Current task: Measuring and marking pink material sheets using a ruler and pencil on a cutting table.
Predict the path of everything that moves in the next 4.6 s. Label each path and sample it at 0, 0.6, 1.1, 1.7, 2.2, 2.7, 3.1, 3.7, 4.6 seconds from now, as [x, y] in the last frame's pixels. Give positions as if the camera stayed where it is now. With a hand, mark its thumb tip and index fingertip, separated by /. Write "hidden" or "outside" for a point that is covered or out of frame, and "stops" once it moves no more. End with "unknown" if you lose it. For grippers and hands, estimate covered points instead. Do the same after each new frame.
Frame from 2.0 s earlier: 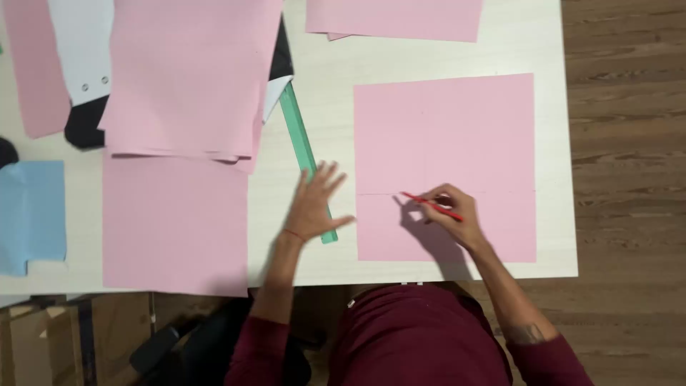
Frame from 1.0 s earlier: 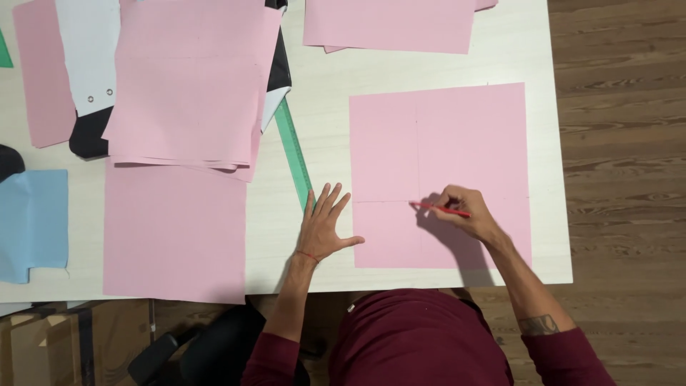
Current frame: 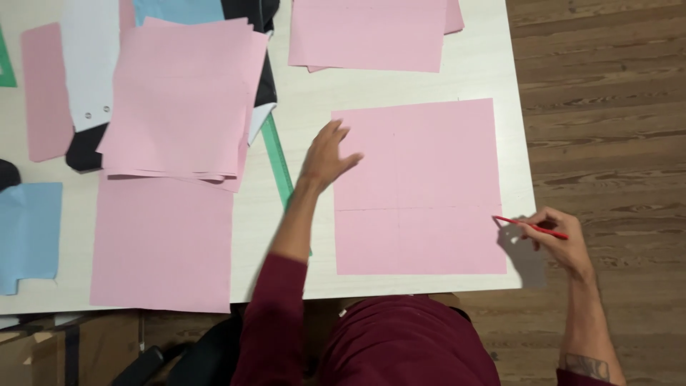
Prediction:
red pencil: [531, 226] [577, 231] [545, 204] [586, 238] [623, 276] [582, 225] [580, 232] [522, 222] [473, 220]
green straight ruler: [283, 180] [283, 180] [283, 180] [283, 180] [283, 180] [283, 180] [283, 180] [283, 180] [291, 192]
square pink sheet: [418, 189] [393, 139] [147, 106] [183, 116] stops
square pink sheet: [369, 27] [369, 27] [369, 27] [369, 27] outside [424, 116] [413, 98] [417, 187] [398, 198]
left hand: [361, 158]/[346, 131] [302, 94]/[310, 91] [198, 153]/[194, 158] [297, 153]/[287, 152] [439, 118]/[433, 86] [435, 220]/[431, 175] [414, 163]/[425, 135] [453, 260]/[445, 244] [309, 237]/[301, 227]
right hand: [522, 230]/[527, 229] [571, 224]/[579, 227] [540, 198]/[545, 201] [587, 228]/[592, 224] [625, 267]/[628, 251] [584, 213]/[578, 201] [583, 221]/[575, 208] [521, 216]/[514, 207] [453, 229]/[457, 212]

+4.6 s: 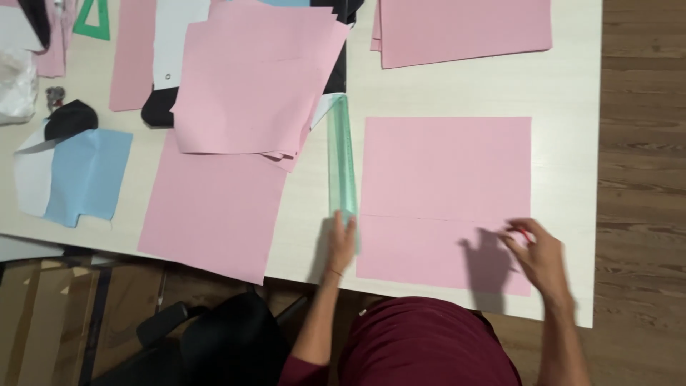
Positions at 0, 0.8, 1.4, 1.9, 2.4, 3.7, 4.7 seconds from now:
red pencil: [524, 235] [490, 179] [488, 187] [513, 152] [470, 161] [468, 162] [498, 166]
green straight ruler: [344, 172] [453, 172] [453, 173] [450, 173] [452, 175] [452, 181] [441, 250]
left hand: [352, 218]/[343, 208] [412, 207]/[406, 175] [410, 212]/[403, 175] [412, 212]/[404, 175] [411, 213]/[403, 178] [410, 217]/[401, 182] [395, 294]/[390, 253]
right hand: [501, 240]/[508, 224] [468, 185]/[460, 162] [468, 180]/[463, 164] [532, 138]/[492, 147] [447, 165]/[454, 162] [444, 163]/[450, 161] [473, 160]/[484, 160]

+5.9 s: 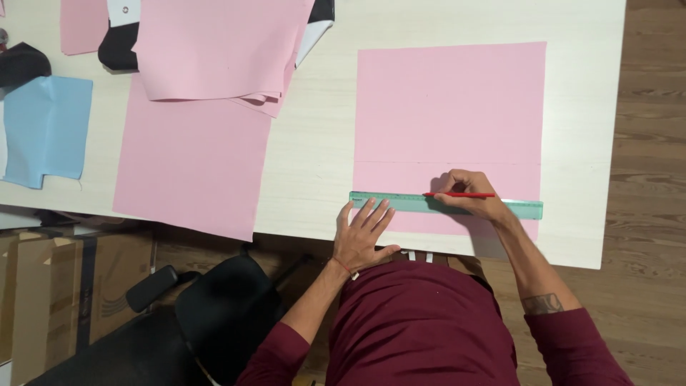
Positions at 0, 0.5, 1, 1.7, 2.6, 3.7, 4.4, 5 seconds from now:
red pencil: [459, 195] [459, 197] [460, 194] [511, 174] [509, 177] [444, 78] [470, 259] [401, 169]
green straight ruler: [446, 205] [448, 205] [448, 204] [410, 145] [426, 139] [419, 139] [419, 134] [332, 143]
left hand: [400, 248]/[394, 211] [401, 248]/[394, 210] [403, 247]/[396, 210] [419, 165]/[415, 108] [424, 173]/[427, 106] [419, 171]/[422, 106] [419, 171]/[423, 100] [374, 193]/[357, 144]
right hand: [434, 198]/[440, 195] [436, 198]/[443, 197] [436, 196]/[442, 195] [487, 166]/[495, 166] [484, 170]/[492, 169] [437, 73]/[439, 69] [456, 257]/[451, 247] [394, 170]/[399, 167]

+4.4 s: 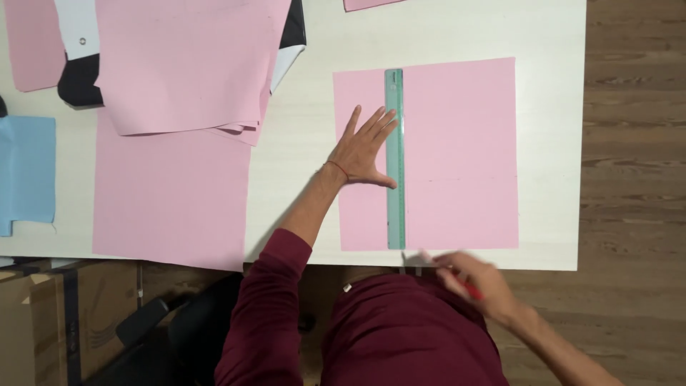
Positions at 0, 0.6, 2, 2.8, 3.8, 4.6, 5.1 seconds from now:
red pencil: [456, 278] [380, 189] [492, 188] [528, 195] [562, 173] [585, 187] [575, 180]
green straight ruler: [396, 160] [313, 172] stops
square pink sheet: [427, 159] [427, 159] [427, 159] [442, 161] [195, 38] [192, 56] [193, 55]
left hand: [398, 193]/[397, 121] [356, 218]/[335, 169] [363, 216]/[335, 177] [380, 182]/[368, 179] [218, 97]/[227, 94] [246, 39]/[258, 11] [264, 54]/[228, 44]
right hand: [442, 276]/[436, 267] [374, 192]/[379, 188] [483, 191]/[489, 190] [523, 193]/[529, 193] [559, 163]/[566, 178] [583, 180]/[589, 197] [573, 170]/[577, 186]

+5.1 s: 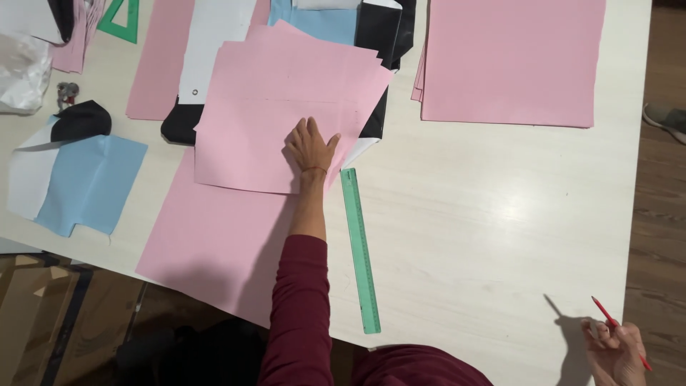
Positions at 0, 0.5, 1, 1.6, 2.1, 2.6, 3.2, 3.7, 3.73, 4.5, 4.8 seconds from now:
red pencil: [621, 333] [611, 332] [616, 336] [600, 311] [401, 292] [465, 256] [605, 330] [522, 293] [521, 289] [551, 353] [550, 355]
green straight ruler: [360, 251] [360, 251] [360, 251] [360, 251] [360, 251] [434, 239] [582, 303] [484, 290] [479, 286] [462, 286] [462, 286]
square pink sheet: [277, 118] [272, 121] [269, 122] [276, 115] [289, 109] stops
square pink sheet: [220, 241] [220, 241] [220, 241] [220, 241] [215, 240] [324, 282] [451, 269] [482, 276] stops
left hand: [340, 134]/[312, 120] [330, 138]/[316, 122] [317, 134]/[318, 126] [343, 143]/[340, 121] [273, 282]/[251, 262] [392, 363]/[382, 306] [479, 359]/[495, 319] [445, 327]/[446, 292] [441, 326]/[442, 290] [428, 327]/[426, 283] [429, 328]/[426, 283]
right hand: [619, 323]/[623, 340] [609, 323]/[614, 338] [616, 327]/[619, 341] [607, 312]/[602, 320] [389, 299]/[374, 266] [444, 258]/[446, 250] [584, 327]/[593, 318] [492, 303]/[486, 286] [490, 300]/[486, 281] [521, 322]/[532, 314] [520, 324]/[531, 316]

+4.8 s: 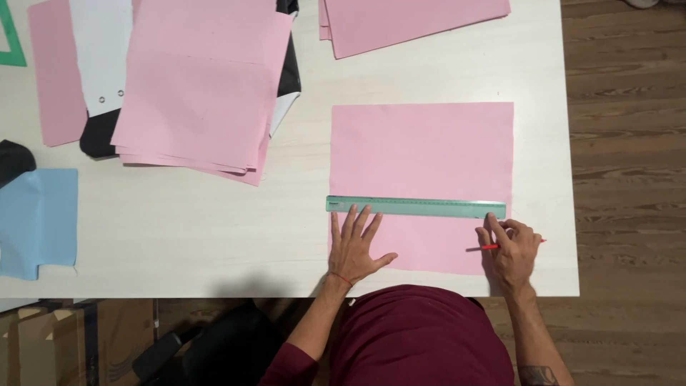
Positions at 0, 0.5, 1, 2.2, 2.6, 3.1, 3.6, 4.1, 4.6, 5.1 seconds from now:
red pencil: [511, 244] [511, 243] [515, 234] [507, 204] [496, 240] [504, 251] [505, 228] [455, 228] [446, 235] [448, 237]
green straight ruler: [416, 207] [415, 206] [417, 206] [431, 216] [417, 232] [424, 241] [427, 245] stops
square pink sheet: [421, 188] [421, 188] [421, 188] [454, 190] [430, 194] [424, 193] stops
left hand: [396, 256]/[380, 215] [396, 254]/[380, 214] [401, 261]/[383, 223] [394, 225]/[394, 196] [395, 244]/[381, 215] [395, 276]/[390, 245] [397, 277]/[396, 249] stops
right hand: [479, 226]/[488, 215] [479, 224]/[486, 213] [481, 217]/[489, 203] [481, 205]/[477, 175] [457, 232]/[475, 217] [461, 246]/[484, 238] [510, 212]/[484, 219] [433, 226]/[439, 225] [426, 237]/[432, 236] [428, 239]/[434, 238]

